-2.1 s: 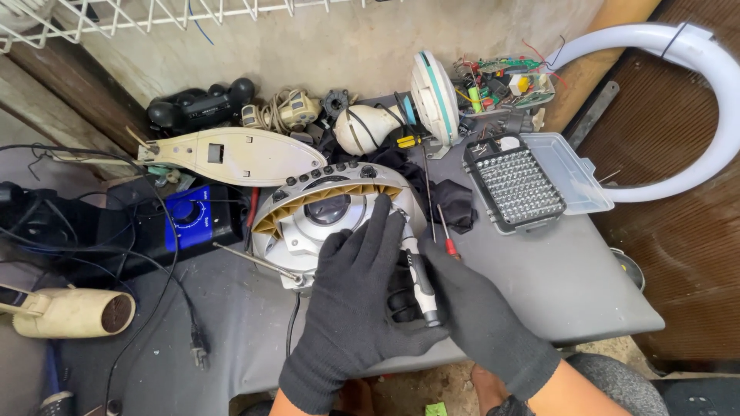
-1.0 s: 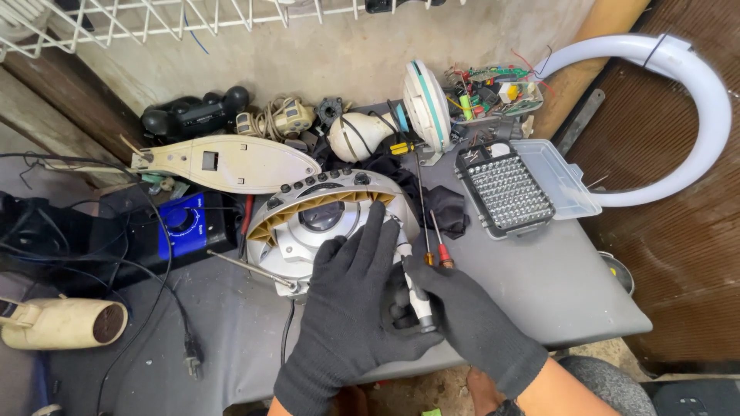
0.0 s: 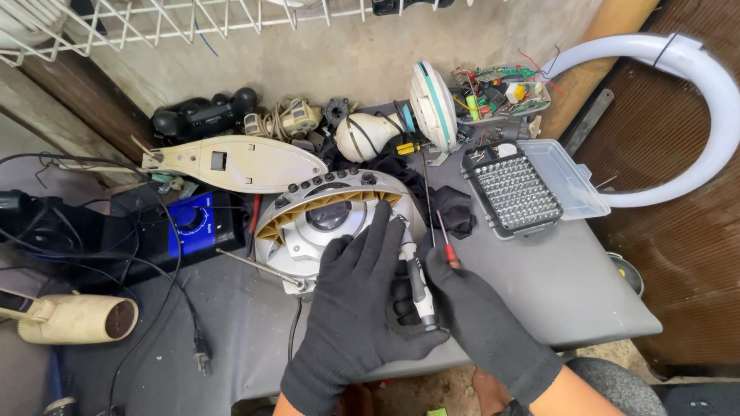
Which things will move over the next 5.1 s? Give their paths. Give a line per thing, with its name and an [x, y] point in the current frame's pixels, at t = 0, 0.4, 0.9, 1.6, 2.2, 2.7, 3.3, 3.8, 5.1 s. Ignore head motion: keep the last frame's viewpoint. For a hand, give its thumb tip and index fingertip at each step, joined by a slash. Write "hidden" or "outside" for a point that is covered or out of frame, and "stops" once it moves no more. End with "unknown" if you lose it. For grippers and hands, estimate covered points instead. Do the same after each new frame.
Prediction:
left hand: [447, 335]/[401, 227] [451, 338]/[399, 223] [450, 342]/[400, 224] [430, 320]/[450, 311] [425, 333]/[452, 310] [426, 327]/[448, 311] [426, 333]/[447, 313] stops
right hand: [428, 252]/[407, 270] [424, 251]/[401, 277] [423, 248]/[413, 277] [437, 260]/[416, 257] [426, 284]/[402, 267] [416, 309]/[399, 260] [413, 302]/[398, 257] [420, 291]/[406, 256] [422, 307]/[399, 260]

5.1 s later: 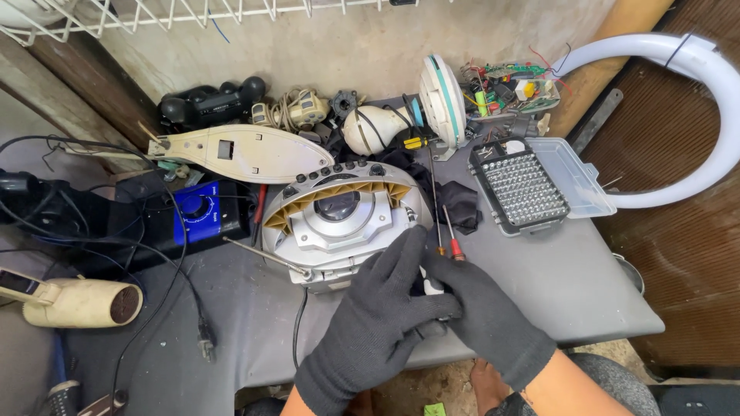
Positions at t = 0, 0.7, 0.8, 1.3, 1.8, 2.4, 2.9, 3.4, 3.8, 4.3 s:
left hand: [440, 324]/[458, 303] [435, 325]/[454, 299] [433, 323]/[451, 300] [426, 318]/[451, 298] [426, 317]/[452, 299] [440, 323]/[452, 304] [432, 317]/[451, 306] [439, 324]/[452, 305] [438, 321]/[448, 308] [432, 321]/[449, 303]
right hand: [428, 300]/[407, 253] [427, 290]/[411, 245] [425, 287]/[414, 243] [427, 282]/[422, 239] [431, 284]/[421, 238] [434, 256]/[407, 242] [429, 249]/[417, 252] [438, 257]/[409, 240] [428, 287]/[417, 246] [448, 259]/[418, 235]

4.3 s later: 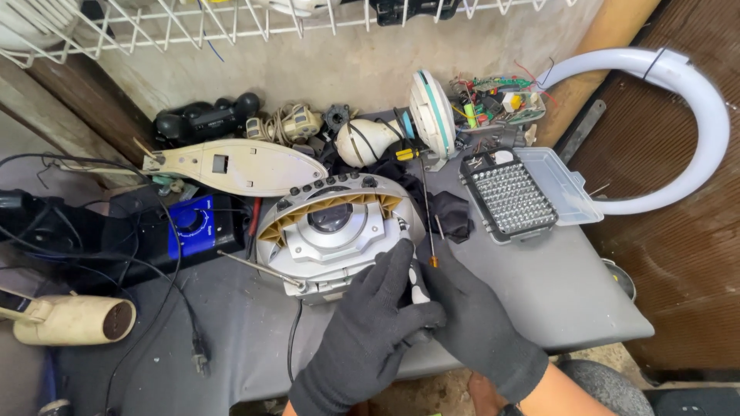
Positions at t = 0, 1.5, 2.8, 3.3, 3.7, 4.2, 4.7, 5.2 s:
left hand: [423, 330]/[441, 312] [423, 328]/[444, 312] [435, 325]/[420, 310] [431, 325]/[414, 329] [432, 327]/[419, 328] [432, 323]/[416, 327] [433, 328]/[420, 330] [429, 325]/[413, 335]
right hand: [440, 267]/[410, 244] [414, 307]/[400, 263] [423, 252]/[399, 253] [420, 256]/[402, 264] [424, 256]/[397, 261] [422, 257]/[402, 261] [422, 261]/[400, 255] [428, 267]/[403, 253]

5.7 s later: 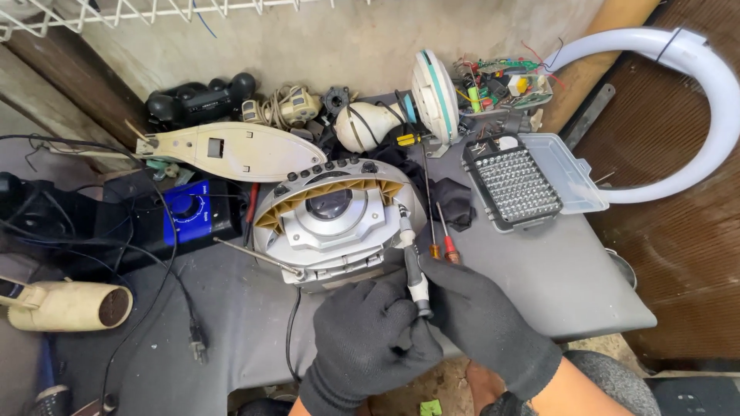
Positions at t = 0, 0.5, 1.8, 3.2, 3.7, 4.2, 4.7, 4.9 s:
white and grey precision screwdriver: [413, 262] [416, 264] [420, 264] [443, 227] [433, 218] [430, 213] [425, 213] [423, 211]
left hand: [418, 319]/[411, 312] [422, 315]/[409, 325] [448, 319]/[397, 309] [336, 199]/[310, 180] [339, 199]/[310, 218] [340, 199]/[322, 177] stops
right hand: [421, 253]/[391, 243] [422, 243]/[394, 252] [433, 298]/[411, 252] [465, 245]/[456, 238] [445, 229]/[441, 220] [434, 219]/[437, 224] [424, 223]/[423, 197] [438, 231]/[437, 225]

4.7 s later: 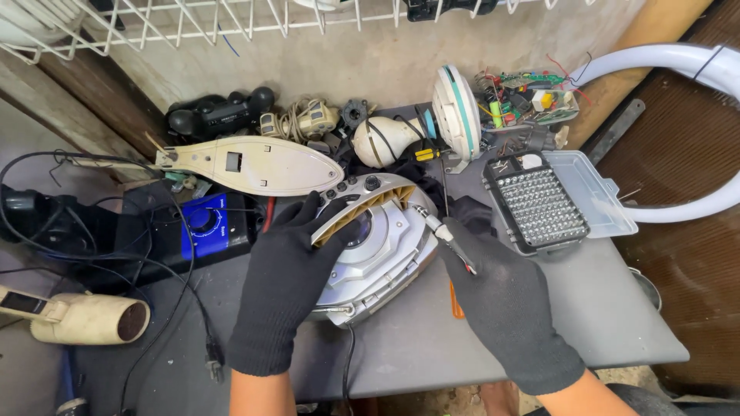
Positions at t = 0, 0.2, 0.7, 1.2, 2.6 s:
right hand: [445, 249]/[444, 221] [459, 255]/[458, 249] [451, 235]/[463, 281] [451, 242]/[458, 245] [444, 244]/[449, 219]

